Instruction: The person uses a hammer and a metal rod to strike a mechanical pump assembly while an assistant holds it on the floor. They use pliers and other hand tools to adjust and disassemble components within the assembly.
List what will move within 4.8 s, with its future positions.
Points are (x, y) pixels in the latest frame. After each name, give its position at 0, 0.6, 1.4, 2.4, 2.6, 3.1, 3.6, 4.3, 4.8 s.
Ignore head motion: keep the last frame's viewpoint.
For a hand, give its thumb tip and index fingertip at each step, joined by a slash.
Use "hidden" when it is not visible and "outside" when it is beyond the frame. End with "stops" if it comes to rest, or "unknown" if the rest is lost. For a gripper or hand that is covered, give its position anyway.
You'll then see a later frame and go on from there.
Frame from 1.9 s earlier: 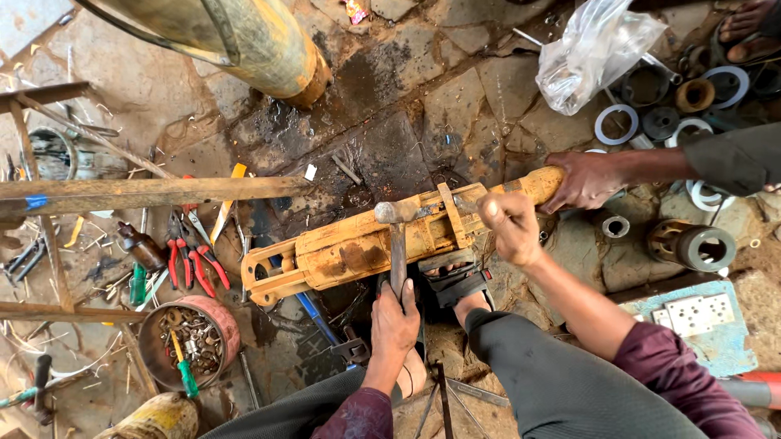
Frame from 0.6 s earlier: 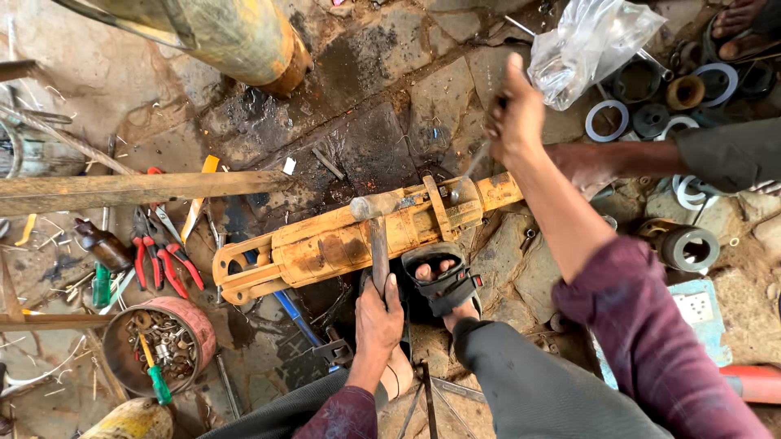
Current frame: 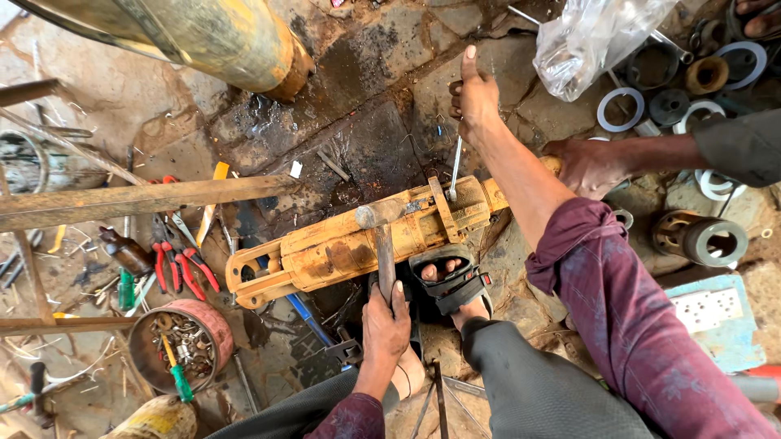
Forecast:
metal hammer: (383, 240) (386, 242) (402, 224) (406, 217) (355, 226) (361, 228) (385, 249) (378, 197) (358, 195)
steel wrench: (458, 156) (445, 157) (444, 160) (452, 169) (449, 170) (453, 174) (452, 176) (458, 179) (458, 187)
left hand: (400, 283)/(386, 285) (405, 286)/(398, 289) (424, 286)/(413, 301) (426, 275)/(417, 285) (408, 292)/(394, 278) (415, 276)/(395, 261) (430, 278)/(419, 276) (410, 270)/(397, 281) (396, 271)/(385, 266)
right hand: (470, 52)/(465, 71) (441, 59)/(434, 85) (436, 66)/(436, 84) (443, 68)/(432, 85) (441, 70)/(438, 73) (446, 70)/(433, 80) (446, 77)/(449, 75) (451, 81)/(441, 84) (454, 97)/(454, 88)

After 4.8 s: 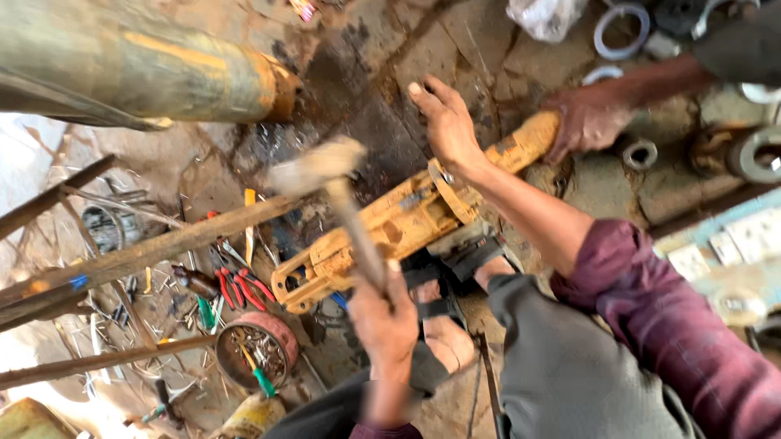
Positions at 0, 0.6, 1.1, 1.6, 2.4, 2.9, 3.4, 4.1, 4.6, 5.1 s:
metal hammer: (344, 205) (295, 240) (266, 255) (232, 269) (279, 183) (312, 194) (325, 181) (359, 239) (349, 248) (330, 233)
steel wrench: (447, 176) (444, 178) (444, 175) (449, 180) hidden hidden hidden (452, 199) (449, 195) (459, 196)
left hand: (391, 272)/(384, 266) (382, 294)/(368, 292) (359, 285)/(364, 292) (355, 284)/(354, 289) (332, 266)/(322, 267) (357, 268)/(340, 266) (357, 256)/(331, 253) (387, 284)/(366, 286) (385, 298)/(371, 304) (372, 288)/(347, 273)
right hand: (419, 89)/(425, 76) (422, 99)/(434, 87) (429, 100)/(432, 94) (444, 117)/(446, 136) (448, 166)/(453, 171) (473, 185)/(472, 201) (473, 223)/(478, 222) (477, 231)/(473, 207) (457, 196)/(476, 218) (475, 199)/(477, 222)

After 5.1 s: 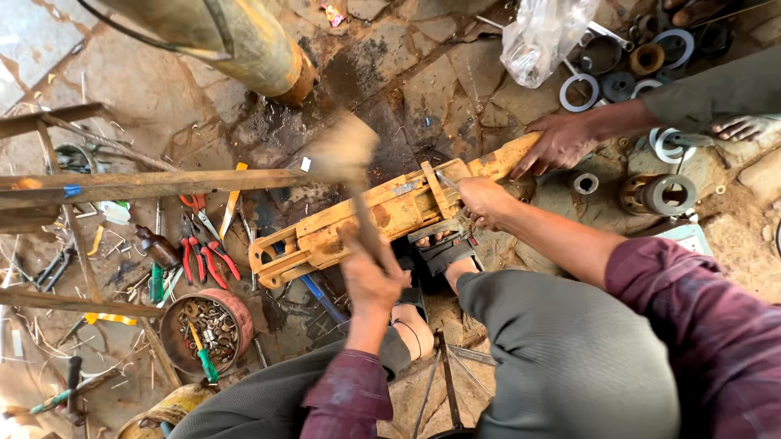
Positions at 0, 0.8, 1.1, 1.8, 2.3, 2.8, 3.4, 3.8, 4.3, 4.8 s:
metal hammer: (354, 183) (322, 90) (380, 177) (357, 147) (400, 192) (379, 209) (377, 205) stops
steel wrench: (451, 184) (456, 188) (454, 189) (464, 208) (458, 201) (453, 196) (472, 189) (461, 152) (433, 130) (437, 139)
left hand: (386, 234)/(360, 225) (363, 188)/(352, 188) (395, 218)/(366, 209) (382, 216)/(366, 221) (407, 244)/(390, 244) (400, 242)/(400, 259) stops
right hand: (465, 188)/(464, 207) (464, 206)/(471, 220) (466, 208)/(474, 219) (471, 220)/(475, 226) (465, 214)/(472, 220) (465, 212)/(469, 224) (481, 206)/(482, 187) (460, 166)/(457, 151) (429, 66)/(428, 88) (431, 69)/(435, 88)

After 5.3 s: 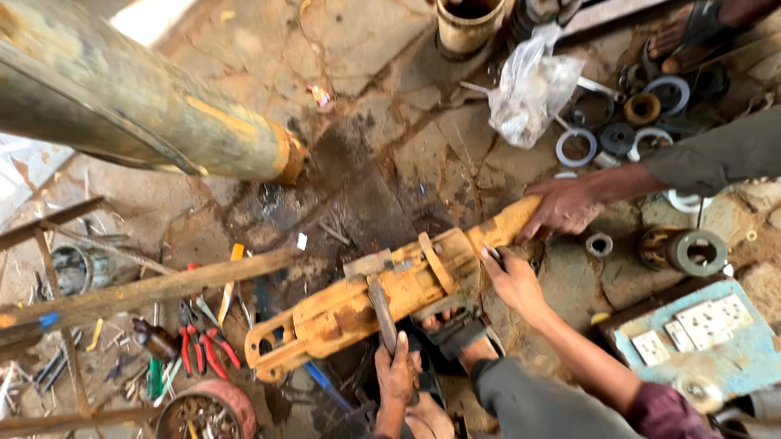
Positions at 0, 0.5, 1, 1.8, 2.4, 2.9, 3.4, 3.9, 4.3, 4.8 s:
metal hammer: (376, 293) (371, 291) (372, 279) (377, 300) (381, 320) (378, 313) (378, 309) (368, 281) (367, 285) (373, 282)
steel wrench: (494, 255) (462, 89) (477, 98) (453, 323) (450, 304) (449, 295) (450, 293) (523, 212) (477, 132) (449, 201)
small stained white bucket: (469, 24) (469, 24) (461, 72) (386, 285) (405, 250) (405, 241) (408, 239) (441, 142) (440, 55) (447, 86)
left hand: (400, 335)/(403, 357) (394, 329)/(393, 335) (394, 321)/(396, 329) (395, 330)/(398, 331) (398, 324)/(395, 341) (397, 323)/(392, 342) (397, 325)/(392, 344) (392, 320)/(390, 342) (390, 321)/(390, 344) (397, 324)/(397, 342)
right hand: (480, 252)/(488, 256) (465, 68)/(475, 14) (482, 109)/(478, 87) (452, 321)/(455, 305) (449, 300)/(456, 289) (448, 297)/(455, 281) (449, 292)/(458, 279) (460, 180)/(453, 158) (454, 120)/(460, 95) (472, 141)/(453, 170)

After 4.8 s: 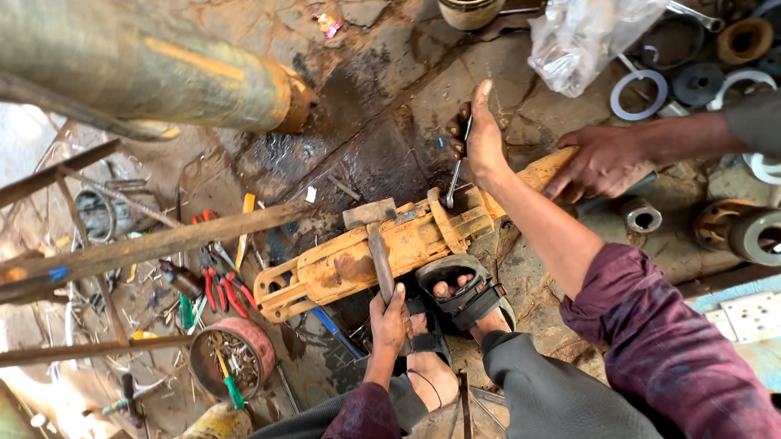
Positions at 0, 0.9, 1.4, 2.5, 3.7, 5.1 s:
metal hammer: (376, 241) (377, 244) (382, 256) (381, 257) (389, 256) (338, 280)
steel wrench: (460, 159) (440, 183) (445, 203) (448, 176) (451, 191) (452, 196)
left hand: (398, 286)/(398, 303) (401, 291)/(401, 308) (404, 296)/(406, 310) (404, 299)/(405, 310) (408, 326)/(396, 319) (394, 321)/(397, 329)
right hand: (492, 86)/(469, 122) (426, 88)/(430, 121) (425, 98)/(431, 122) (435, 92)/(432, 115) (430, 97)/(432, 127) (444, 106)/(444, 139)

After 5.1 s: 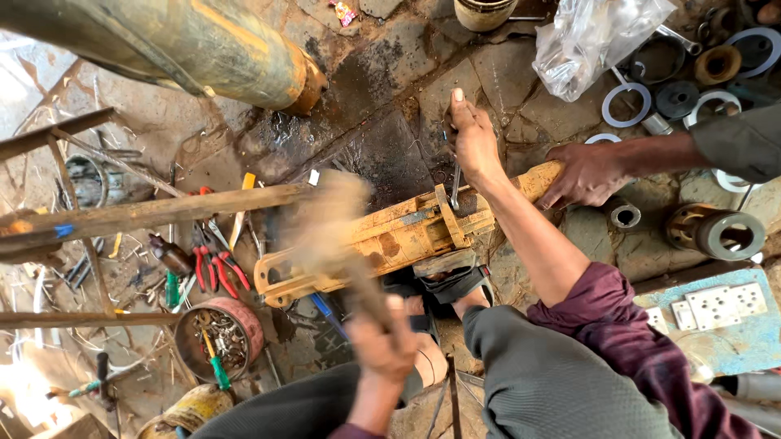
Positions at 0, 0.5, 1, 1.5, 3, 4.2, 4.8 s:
metal hammer: (345, 254) (326, 279) (319, 266) (312, 267) (276, 165) (312, 199) (392, 226)
steel wrench: (456, 180) (466, 181) (469, 184) (469, 186) (472, 215) (463, 227) (459, 229)
left hand: (400, 295)/(401, 304) (398, 307)/(394, 300) (401, 297)/(396, 295) (404, 294)/(405, 308) (354, 303)/(342, 287) (358, 280)/(345, 271) (403, 292)/(384, 290)
right hand: (458, 92)/(453, 124) (476, 106)/(470, 140) (482, 115)/(474, 148) (492, 132)/(478, 157) (500, 216)/(480, 209) (484, 234)/(480, 232) (497, 243)/(488, 253)

